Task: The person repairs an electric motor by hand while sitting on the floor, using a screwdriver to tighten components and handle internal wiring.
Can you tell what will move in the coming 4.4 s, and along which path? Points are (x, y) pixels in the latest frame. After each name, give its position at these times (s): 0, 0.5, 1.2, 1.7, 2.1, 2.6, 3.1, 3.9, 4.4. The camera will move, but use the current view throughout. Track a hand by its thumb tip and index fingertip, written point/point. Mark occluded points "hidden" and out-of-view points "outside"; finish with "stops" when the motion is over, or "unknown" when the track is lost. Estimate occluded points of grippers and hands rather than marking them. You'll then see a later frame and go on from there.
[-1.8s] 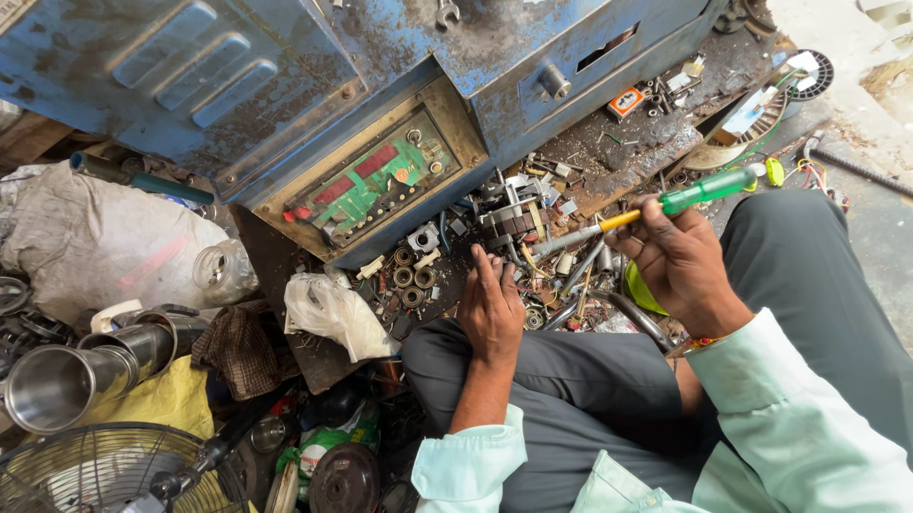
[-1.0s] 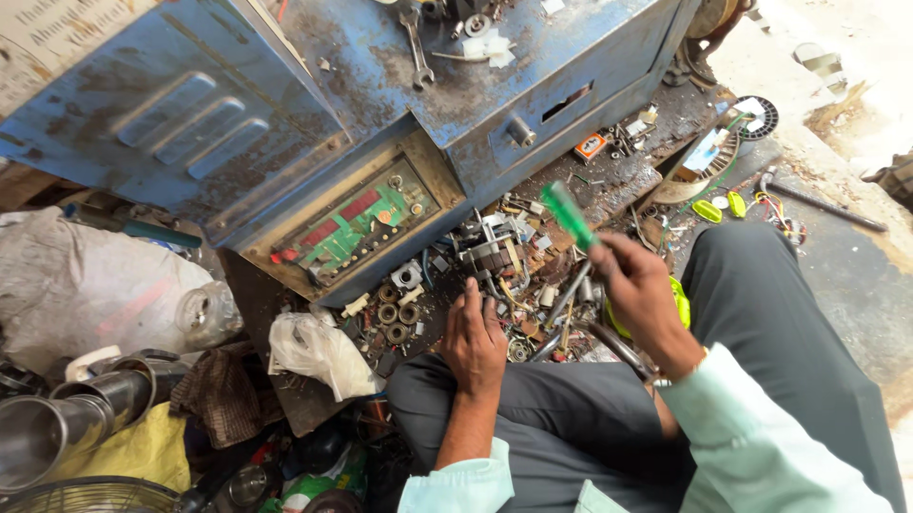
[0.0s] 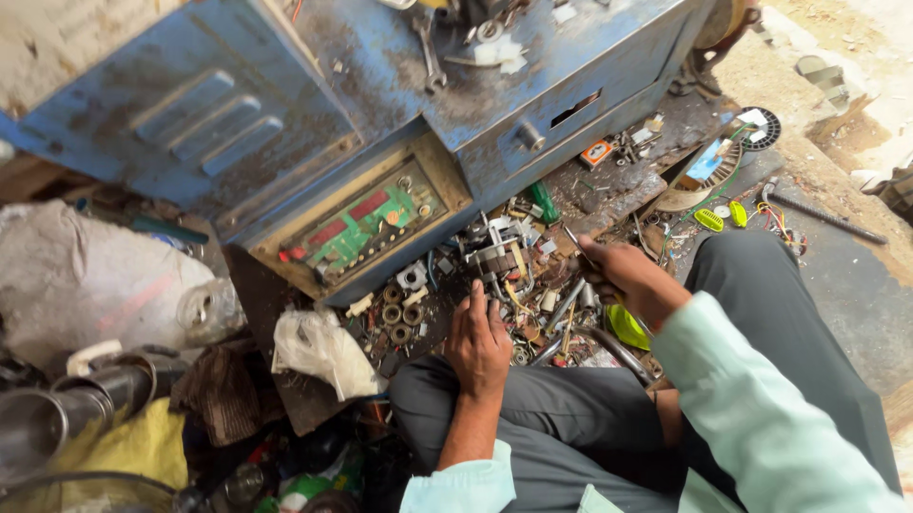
yellow-sleeved screwdriver shaft: (576, 242) (608, 310) (558, 278) (587, 312) (560, 302) (555, 312) (559, 312) (564, 297) (562, 295)
metal-framed electric motor: (496, 252) (496, 252) (496, 252) (508, 256) (517, 257) (518, 264) (518, 269) (502, 266) (502, 270)
left hand: (494, 301)/(476, 282) (493, 302)/(465, 282) (497, 302)/(458, 284) (519, 304)/(487, 285) (524, 306)/(487, 289) (536, 317)/(474, 297) (536, 320)/(522, 305) (531, 317)/(521, 299) (529, 316)/(523, 305)
right hand: (585, 236)/(590, 266) (585, 287)/(556, 265) (512, 298)/(510, 292) (550, 280)/(543, 269) (531, 306)/(555, 270) (533, 313)/(555, 259) (531, 315)/(566, 276) (534, 305)/(552, 282) (534, 305)/(542, 286)

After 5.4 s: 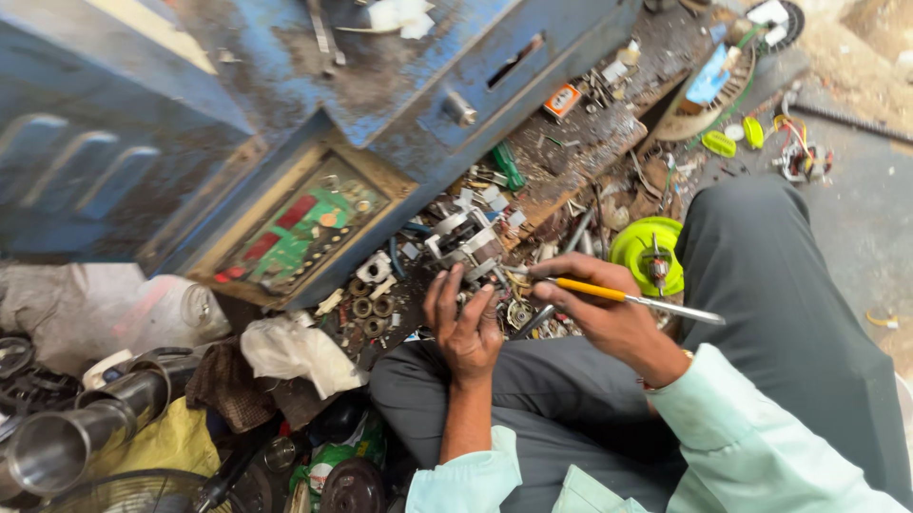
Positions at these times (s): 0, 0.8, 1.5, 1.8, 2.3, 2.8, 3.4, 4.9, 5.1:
yellow-sleeved screwdriver shaft: (593, 291) (568, 316) (561, 349) (554, 353) (551, 356) (550, 356) (557, 331) (552, 324) (543, 334)
right hand: (543, 293)/(535, 273) (525, 315)/(525, 298) (518, 327)/(530, 313) (513, 330)/(523, 314) (511, 330)/(525, 316) (512, 330)/(526, 318) (514, 318)/(523, 303) (511, 312)/(514, 307) (498, 310)/(502, 306)

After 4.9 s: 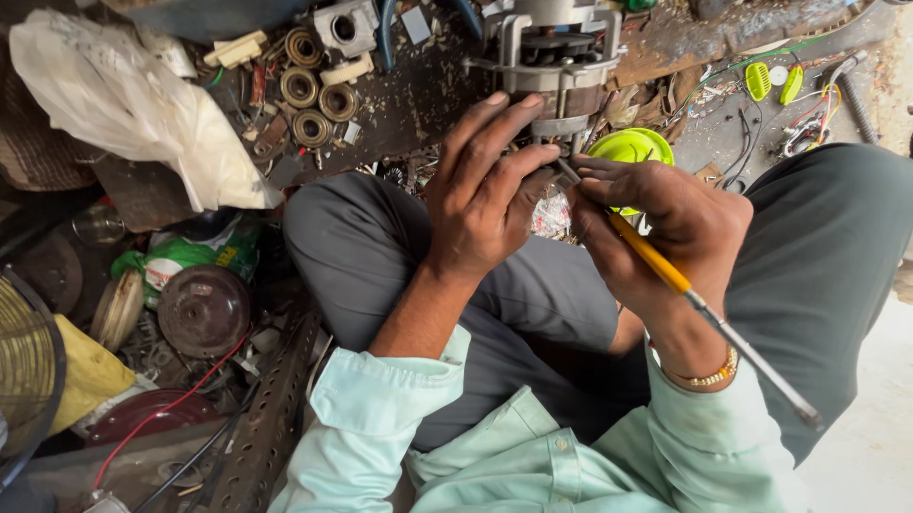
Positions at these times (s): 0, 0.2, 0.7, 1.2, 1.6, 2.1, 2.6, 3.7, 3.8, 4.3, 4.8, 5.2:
yellow-sleeved screwdriver shaft: (651, 255) (634, 264) (686, 232) (724, 220) (728, 217) (698, 242) (718, 213) (662, 276) (663, 272) (668, 263) (684, 223) (691, 208)
metal-framed electric motor: (553, 64) (554, 65) (557, 63) (564, 69) (560, 75) (557, 70) (551, 65) (562, 58) (559, 59) (564, 58) (563, 62) (553, 89)
left hand: (552, 164)/(549, 144) (556, 165)/(550, 144) (553, 162)/(553, 145) (556, 165)/(559, 145) (552, 166)/(562, 155) (549, 170)/(570, 162) (547, 159)/(559, 156) (554, 164)/(557, 157) (553, 164)/(555, 157) (550, 161)/(561, 158) (551, 170)/(561, 163) (549, 162)/(545, 151)
right hand: (586, 205)/(604, 202) (571, 193)/(590, 194) (594, 181)/(609, 174) (606, 184)/(622, 174) (610, 192)/(631, 174) (588, 182)/(611, 174) (610, 180)/(621, 169) (605, 220)/(621, 203) (604, 215)/(623, 198) (607, 211)/(625, 194) (606, 193)/(610, 185) (598, 183)/(608, 171)

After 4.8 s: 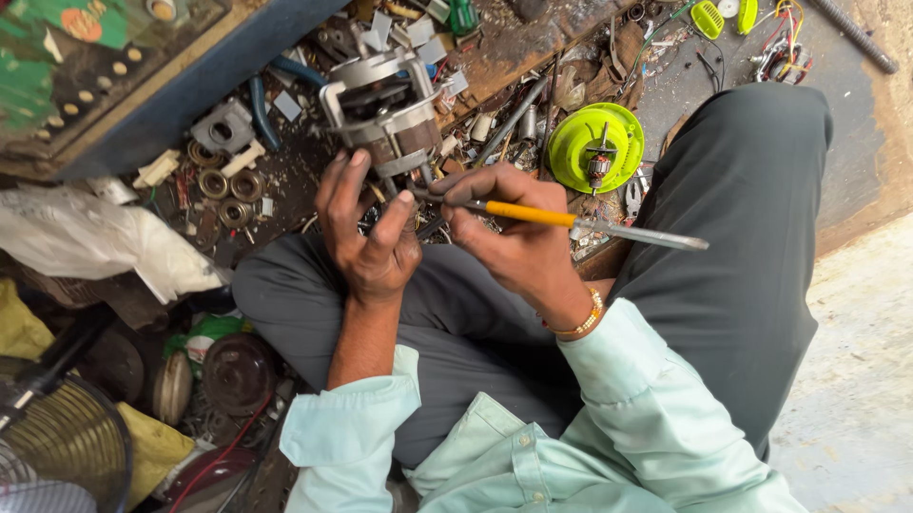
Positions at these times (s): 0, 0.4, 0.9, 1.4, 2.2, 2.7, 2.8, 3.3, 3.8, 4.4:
yellow-sleeved screwdriver shaft: (531, 215) (529, 201) (530, 212) (533, 208) (531, 228) (523, 243) (519, 250) (502, 261) (503, 263) (481, 277)
metal-framed electric motor: (384, 111) (390, 132) (394, 148) (395, 144) (398, 142) (396, 142) (397, 142) (399, 147) stops
left hand: (417, 198)/(412, 194) (417, 190)/(401, 185) (418, 192)/(393, 182) (414, 189)/(404, 182) (422, 195)/(402, 181) (422, 195)/(403, 180) (422, 192)/(404, 180) (420, 194)/(404, 179) (422, 193)/(404, 178) (413, 194)/(382, 176)
right hand: (451, 209)/(452, 202) (445, 202)/(451, 189) (447, 200)/(457, 198) (448, 203)/(458, 196) (443, 212)/(460, 202) (439, 213)/(455, 204) (436, 213)/(454, 207) (425, 215)/(445, 211) (427, 214)/(446, 211) (417, 222)/(430, 218)

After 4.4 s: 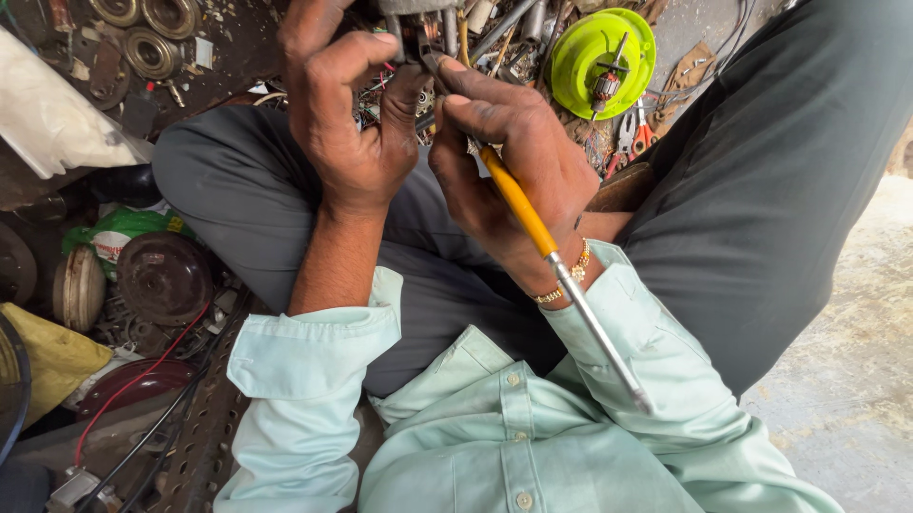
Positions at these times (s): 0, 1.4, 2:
yellow-sleeved screwdriver shaft: (519, 201) (554, 165) (618, 110)
metal-framed electric motor: (419, 6) outside outside
left hand: (429, 75)/(387, 40) (427, 63)/(399, 69) (436, 69)/(404, 81)
right hand: (438, 114)/(466, 106) (450, 96)/(480, 99) (467, 88)/(522, 71)

